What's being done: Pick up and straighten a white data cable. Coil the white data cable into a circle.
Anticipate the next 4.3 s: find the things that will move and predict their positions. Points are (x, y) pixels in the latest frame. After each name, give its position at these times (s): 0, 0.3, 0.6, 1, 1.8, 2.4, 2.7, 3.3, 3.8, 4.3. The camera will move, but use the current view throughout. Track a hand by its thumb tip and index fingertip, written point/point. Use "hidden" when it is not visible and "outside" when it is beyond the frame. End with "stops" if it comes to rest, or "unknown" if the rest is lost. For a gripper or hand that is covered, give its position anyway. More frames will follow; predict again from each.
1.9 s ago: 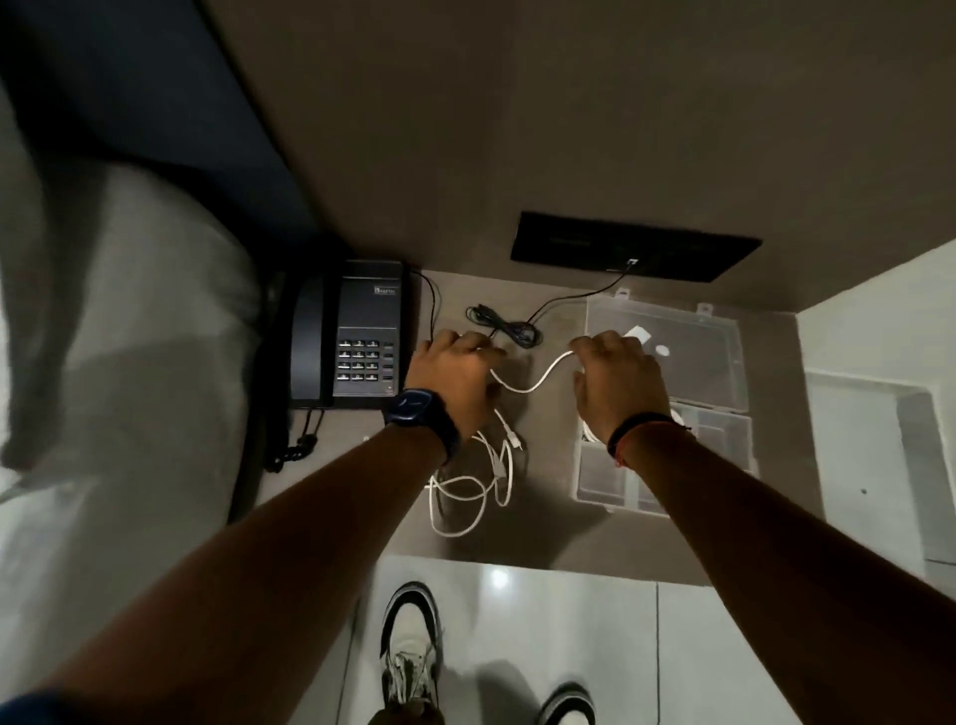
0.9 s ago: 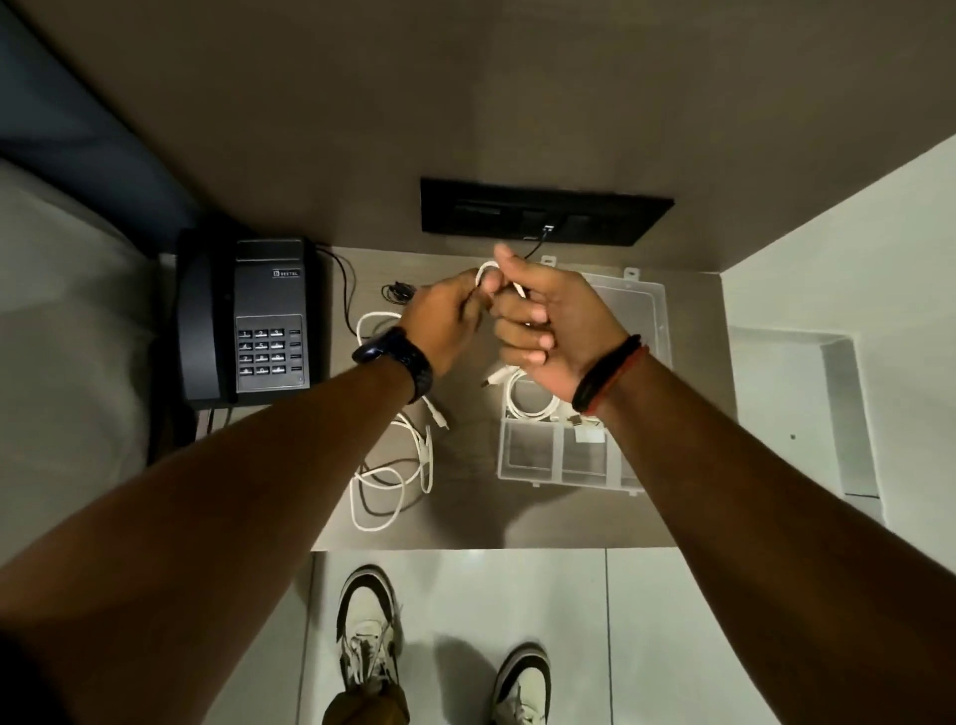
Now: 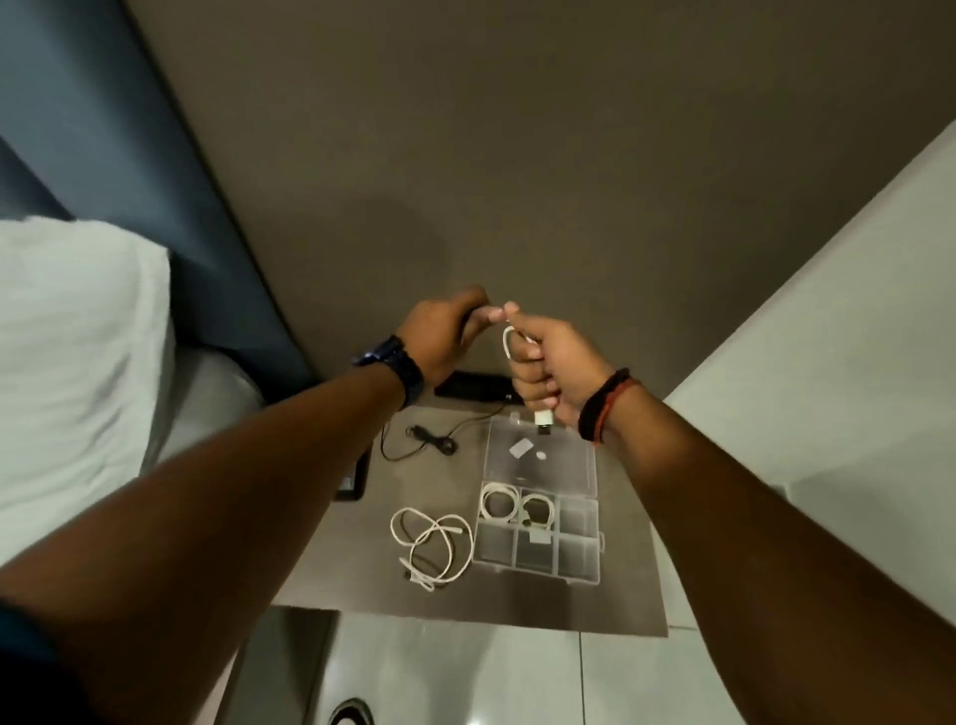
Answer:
white data cable: (508, 338) (591, 128) outside hidden hidden hidden hidden hidden hidden hidden
left hand: (492, 309)/(482, 329) (557, 173)/(543, 236) outside outside unknown
right hand: (509, 301)/(529, 358) outside outside unknown

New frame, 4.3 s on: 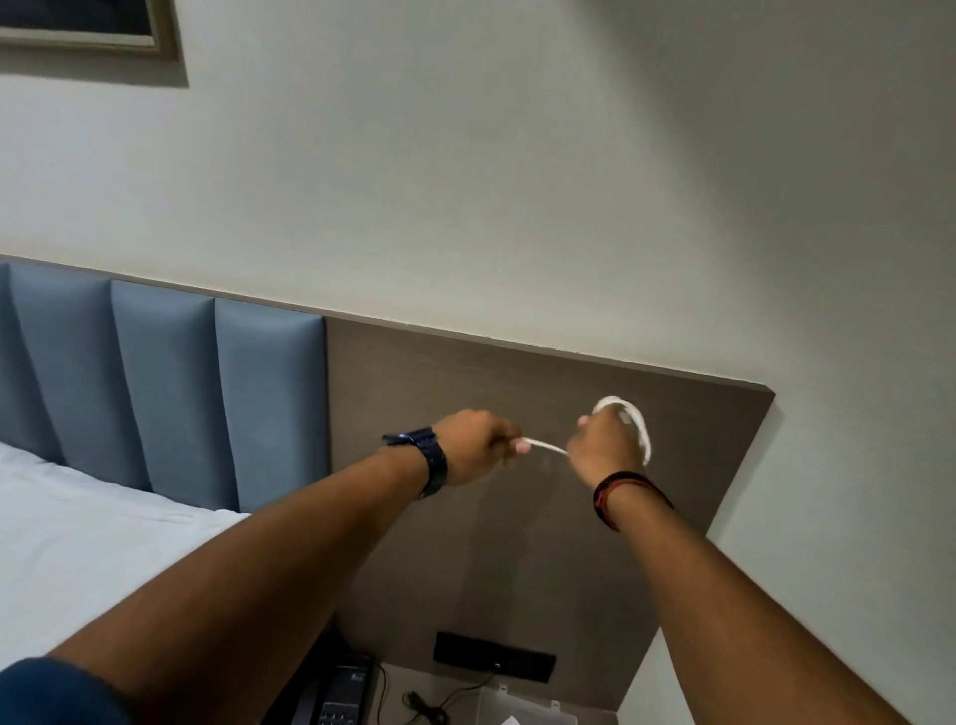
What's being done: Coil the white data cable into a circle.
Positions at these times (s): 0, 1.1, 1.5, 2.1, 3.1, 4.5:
white data cable: (620, 416) (559, 410) (556, 386) (527, 432) (549, 422) (526, 421)
left hand: (530, 438)/(512, 461) (550, 449)/(543, 467) (513, 418)/(508, 425) (511, 430)/(527, 413) (524, 443)/(508, 426) (515, 420)/(524, 425)
right hand: (582, 423)/(583, 435) (565, 366)/(549, 375) (521, 379)/(528, 404) (525, 397)/(523, 427) (564, 398)/(556, 406) (535, 403)/(530, 405)

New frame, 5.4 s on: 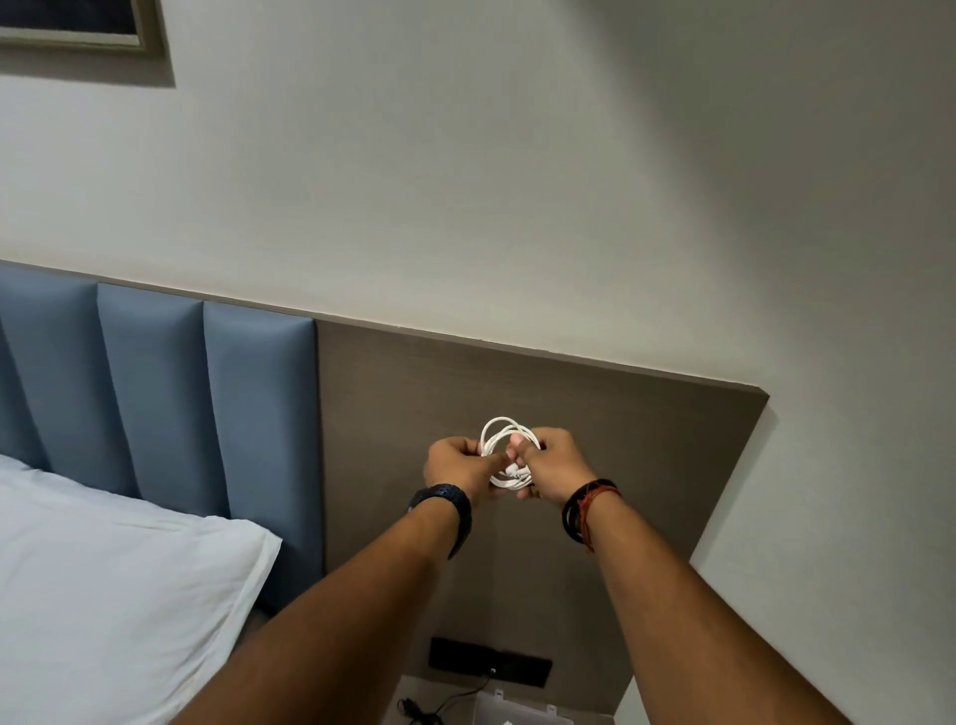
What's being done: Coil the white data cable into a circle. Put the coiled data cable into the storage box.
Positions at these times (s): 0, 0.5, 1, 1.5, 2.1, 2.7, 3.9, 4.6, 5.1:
white data cable: (509, 453) (508, 463) (490, 475) (517, 513) (535, 662) outside outside stops
left hand: (518, 455)/(498, 459) (508, 459)/(503, 460) (489, 476)/(487, 474) (515, 511)/(508, 513) (534, 665)/(524, 656) outside outside outside outside
right hand: (513, 435)/(505, 456) (505, 457)/(503, 460) (489, 498)/(501, 481) (518, 522)/(521, 513) (535, 664)/(553, 652) outside outside outside outside

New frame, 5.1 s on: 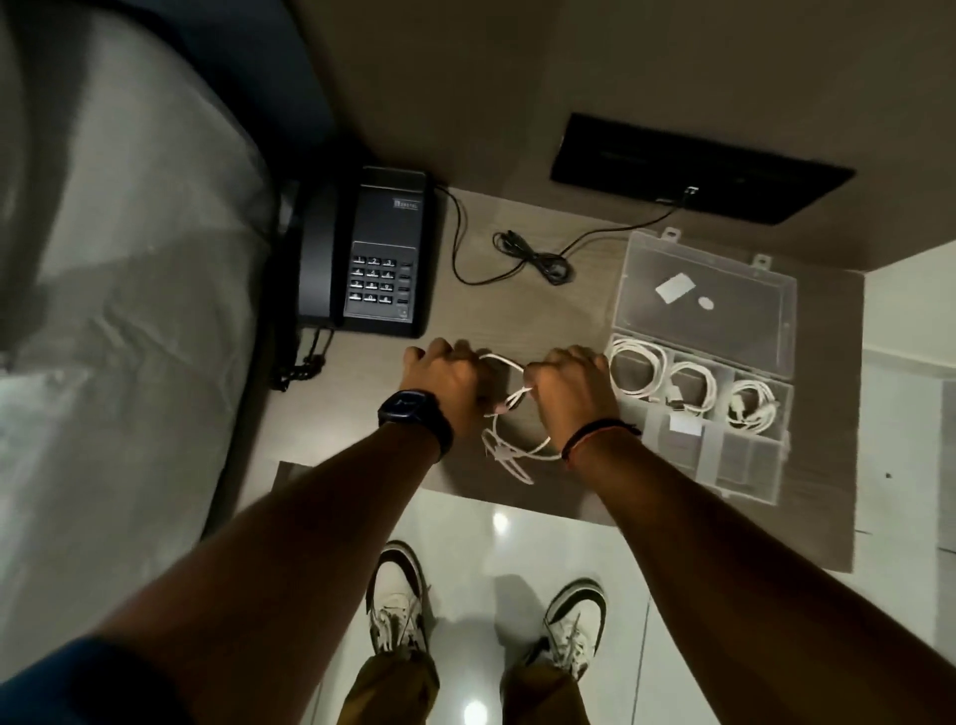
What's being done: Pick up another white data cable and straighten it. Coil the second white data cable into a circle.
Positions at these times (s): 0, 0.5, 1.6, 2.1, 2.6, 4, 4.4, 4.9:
left hand: (499, 398)/(491, 375) (675, 51)/(641, 71) unknown
right hand: (538, 383)/(529, 380) outside unknown

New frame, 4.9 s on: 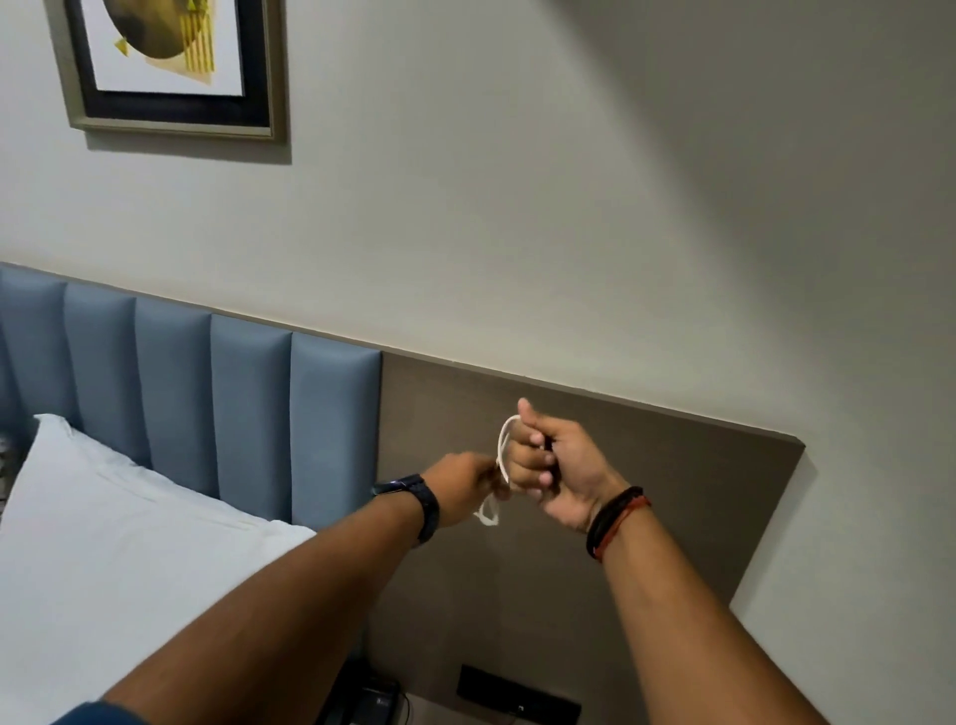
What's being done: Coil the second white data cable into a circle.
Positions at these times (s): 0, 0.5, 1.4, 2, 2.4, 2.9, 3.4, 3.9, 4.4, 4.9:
white data cable: (502, 460) (531, 502) (482, 419) (476, 452) (471, 434) (491, 456) (482, 459) (505, 468) (536, 436) (604, 408)
left hand: (498, 472)/(502, 490) (542, 512)/(534, 519) (410, 424)/(396, 429) (461, 429)/(461, 439) (393, 443)/(397, 451) (449, 449)/(439, 474) (440, 433)/(439, 450) (478, 468)/(461, 453) (550, 449)/(551, 420) (552, 413)/(532, 442)
right hand: (517, 402)/(535, 441) (578, 394)/(558, 399) (610, 404)/(611, 446) (590, 406)/(594, 442) (651, 410)/(627, 438) (680, 415)/(647, 430) (686, 424)/(653, 443) (705, 420)/(673, 437) (560, 384)/(579, 409) (554, 391)/(584, 438)

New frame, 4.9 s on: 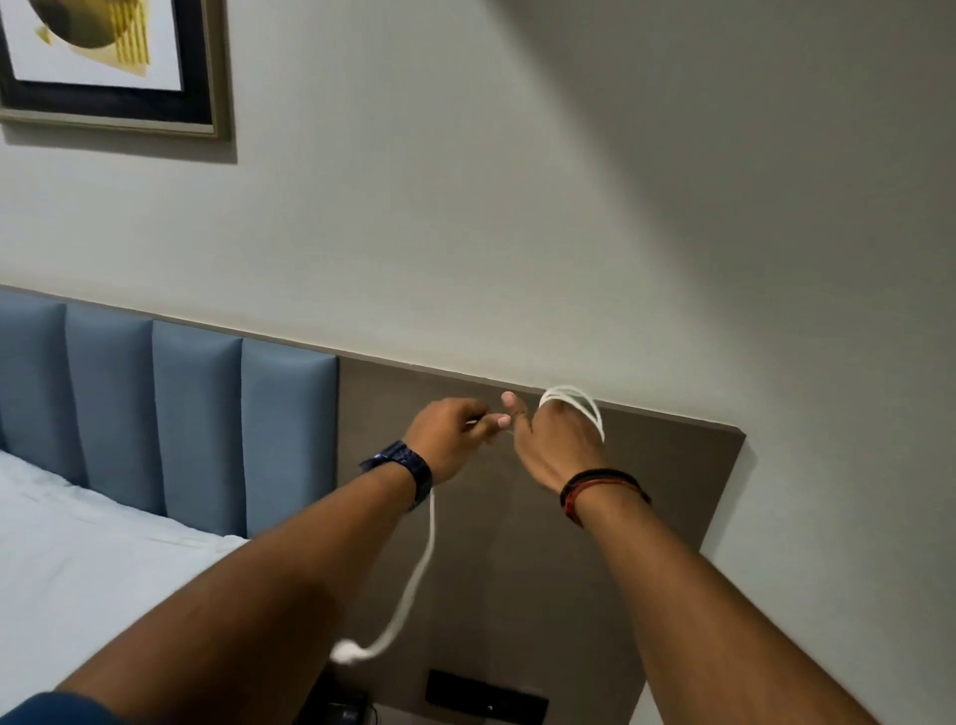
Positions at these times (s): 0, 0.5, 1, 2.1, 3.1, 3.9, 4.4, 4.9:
white data cable: (556, 407) (488, 403) (495, 439) (503, 450) (514, 438) (504, 428) stops
left hand: (506, 413)/(487, 442) (476, 400)/(481, 443) (472, 399)/(452, 429) (504, 456)/(486, 426) (493, 420)/(511, 432) (486, 424)/(491, 433) (477, 437)/(488, 437) (466, 421)/(476, 419)
right hand: (507, 391)/(538, 437) (525, 335)/(522, 382) (502, 416)/(516, 489) (505, 378)/(498, 474) (514, 382)/(486, 421) (502, 409)/(508, 408) (523, 400)/(525, 408) (518, 417)/(502, 426)

